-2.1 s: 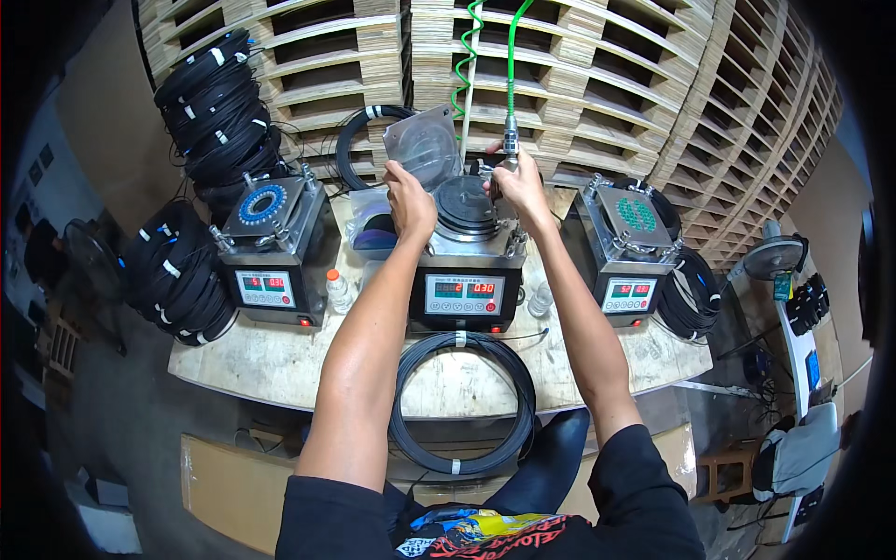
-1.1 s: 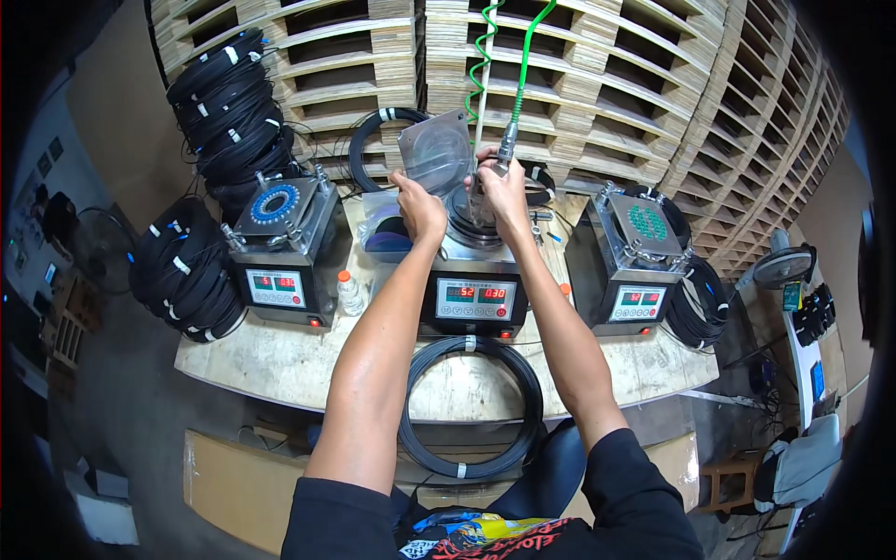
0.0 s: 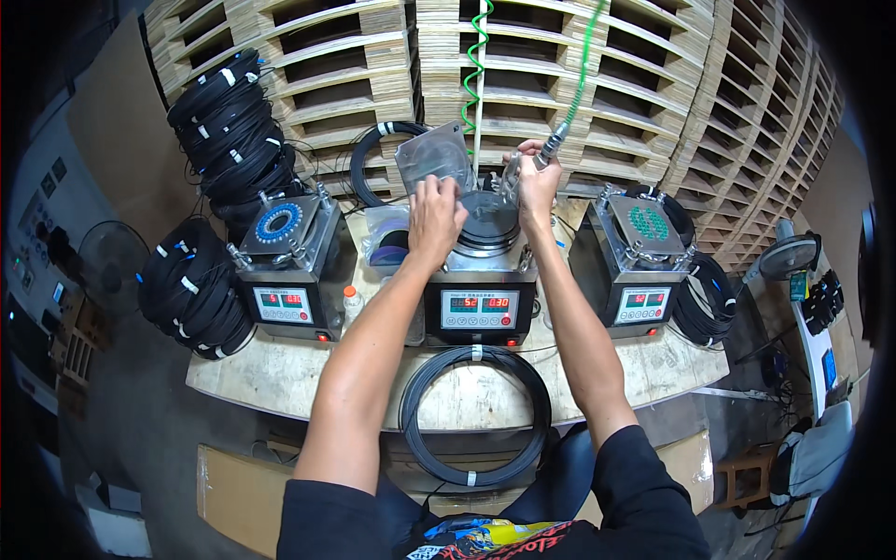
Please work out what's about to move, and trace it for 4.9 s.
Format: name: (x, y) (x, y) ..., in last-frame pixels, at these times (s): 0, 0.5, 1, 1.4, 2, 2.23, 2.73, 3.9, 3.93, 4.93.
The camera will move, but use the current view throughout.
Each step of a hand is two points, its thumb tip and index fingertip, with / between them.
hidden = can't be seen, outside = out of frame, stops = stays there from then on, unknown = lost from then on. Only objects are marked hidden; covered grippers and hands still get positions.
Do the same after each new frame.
metal air blow gun with green hose: (532, 168) (578, 188) (574, 179) (530, 182) (530, 186) (554, 182) (574, 186) (558, 183) (558, 183) (526, 146)
round black polishing pad: (486, 214) (501, 218) (500, 218) (470, 176) (482, 193) (486, 216) (488, 218) (494, 216) (493, 216) (485, 216)
left hand: (458, 204)/(450, 191) (478, 236)/(483, 215) (479, 207)/(482, 191) (447, 182)/(440, 168) (469, 200)/(476, 189) (486, 238)/(495, 220) (494, 240)/(466, 208) (472, 211)/(468, 201) (471, 210)/(467, 200) (432, 209)/(418, 184)
right hand: (524, 154)/(523, 146) (554, 187)/(551, 173) (547, 178)/(543, 164) (508, 191)/(505, 180) (512, 186)/(508, 174) (531, 174)/(532, 159) (548, 177)/(550, 163) (542, 176)/(548, 159) (542, 174)/(548, 158) (514, 148)/(521, 143)

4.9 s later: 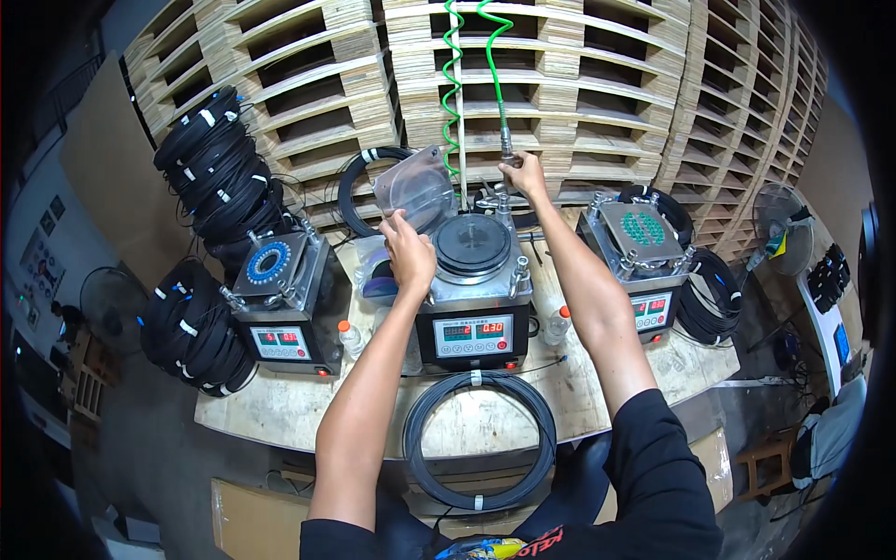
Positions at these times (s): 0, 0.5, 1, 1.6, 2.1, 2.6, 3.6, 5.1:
metal air blow gun with green hose: (508, 162) (501, 184) (487, 173) stops
square metal fixture plate with green sockets: (416, 190) (418, 191) (428, 192) (418, 194) (415, 198) (407, 196) (421, 194) (466, 209)
small clear bottle with orange cap: (557, 326) (557, 326) (557, 326) (559, 255) (498, 237) (449, 217) (560, 282) (563, 334)
left hand: (417, 237)/(401, 214) (418, 234)/(402, 210) (411, 230)/(398, 205) (412, 232)/(399, 207) (418, 233)/(402, 207) (418, 233)/(399, 207) (415, 233)/(389, 207) (438, 244)/(417, 187)
right hand: (499, 164)/(506, 158) (520, 182)/(516, 170) (572, 327)/(578, 303) (548, 269)/(561, 245) (514, 225)/(498, 216) (456, 202)/(453, 201) (547, 287)/(560, 267) (501, 206)/(502, 186)

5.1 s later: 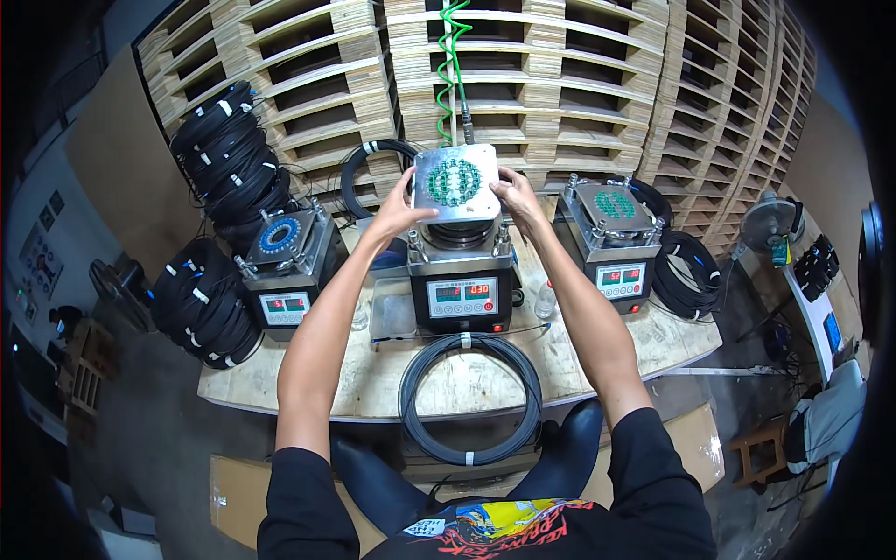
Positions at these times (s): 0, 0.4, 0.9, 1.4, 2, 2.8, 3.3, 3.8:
square metal fixture plate with green sockets: (455, 183) (454, 201) (456, 214) stops
left hand: (432, 216)/(415, 169) (417, 215)/(409, 193) (418, 218)/(409, 198) (426, 250)/(413, 220) (446, 200)/(430, 169) (422, 193)/(430, 189) (388, 240)/(379, 220) (433, 361)/(416, 332)
right hand: (487, 185)/(488, 170) (491, 205)/(491, 185) (492, 214)/(492, 205) (498, 227)/(497, 210) (477, 198)/(484, 172) (487, 195)/(475, 188) (531, 233)/(523, 216) (501, 352)/(522, 322)

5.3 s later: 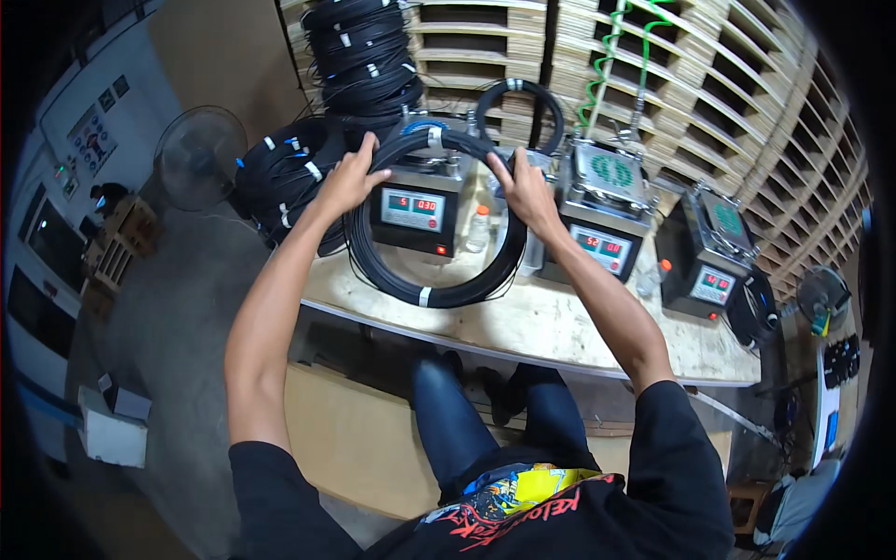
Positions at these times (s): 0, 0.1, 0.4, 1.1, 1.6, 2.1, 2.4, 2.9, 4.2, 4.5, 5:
black cable coil with white tape: (434, 217) (417, 196) (410, 173) (412, 181) (413, 186) stops
left hand: (385, 172)/(373, 146) (373, 155)/(361, 133) (372, 139)/(363, 121) (370, 152)/(372, 139) (373, 143)/(377, 134) (369, 118)/(369, 117) (388, 104)/(390, 102) (407, 104)/(412, 109) (415, 114)/(418, 116) (415, 119)/(419, 116) (420, 113)/(422, 115)
right hand: (490, 160)/(514, 164) (472, 139)/(497, 145) (461, 126)/(482, 135) (467, 153)/(486, 164) (478, 157)/(490, 169) (506, 115)/(517, 116) (474, 104)/(469, 109) (453, 111)/(449, 106) (446, 129)/(443, 127) (449, 131)/(446, 129) (451, 130)/(450, 129)

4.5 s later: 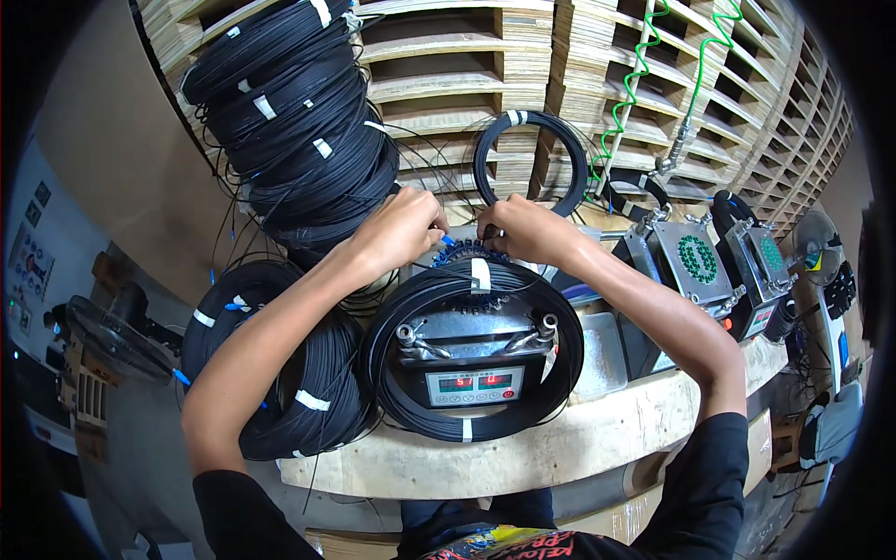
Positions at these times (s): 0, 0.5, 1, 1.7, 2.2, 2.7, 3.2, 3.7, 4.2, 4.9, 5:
left hand: (441, 236)/(443, 226) (449, 227)/(453, 228) (456, 238)/(466, 211) (459, 235)/(477, 217) (465, 224)/(471, 214) (454, 160)/(457, 164) (420, 191)/(410, 192) (393, 195)/(389, 199) (393, 195)/(391, 191) (401, 225)/(391, 196) (438, 333)/(425, 312)
right hand: (496, 243)/(489, 238) (498, 239)/(494, 235) (481, 190)/(488, 197) (534, 203)/(532, 195) (523, 197)/(520, 193) (530, 192)/(532, 172) (558, 253)/(566, 214) (556, 260)/(561, 225) (551, 258)/(554, 233) (561, 257)/(560, 236) (559, 253)/(558, 233)

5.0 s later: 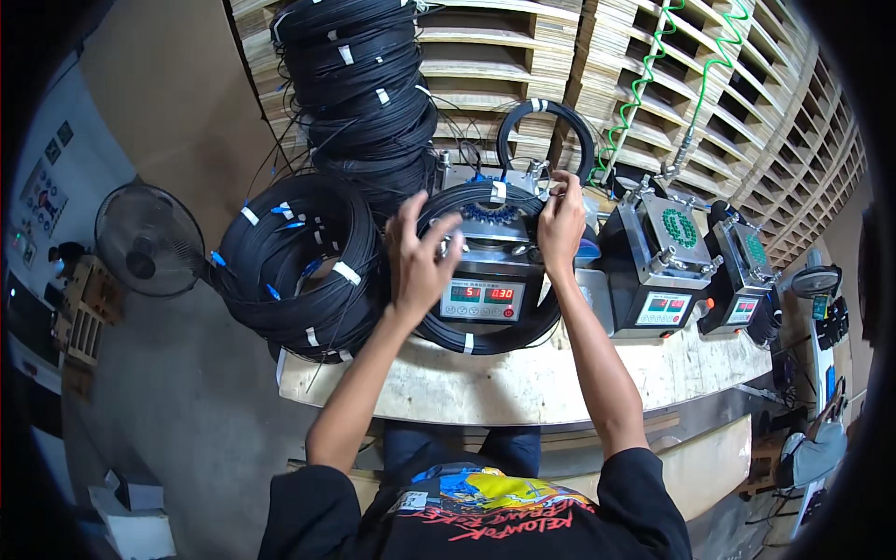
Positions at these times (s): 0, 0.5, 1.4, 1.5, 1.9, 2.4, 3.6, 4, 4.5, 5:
left hand: (460, 234)/(451, 217) (416, 246)/(409, 236) (424, 251)/(416, 233) (425, 246)/(414, 223) (417, 238)/(400, 214) (415, 236)/(406, 216) (418, 235)/(412, 213) (423, 237)/(411, 215) (430, 237)/(408, 215) (426, 244)/(404, 223)
right hand: (560, 193)/(560, 177) (559, 197)/(560, 182) (551, 208)/(559, 192) (528, 229)/(554, 205) (559, 255)/(569, 235) (556, 254)/(576, 245) (501, 311)/(515, 296) (500, 309)/(517, 289) (573, 263)/(580, 252) (576, 248)/(569, 245)

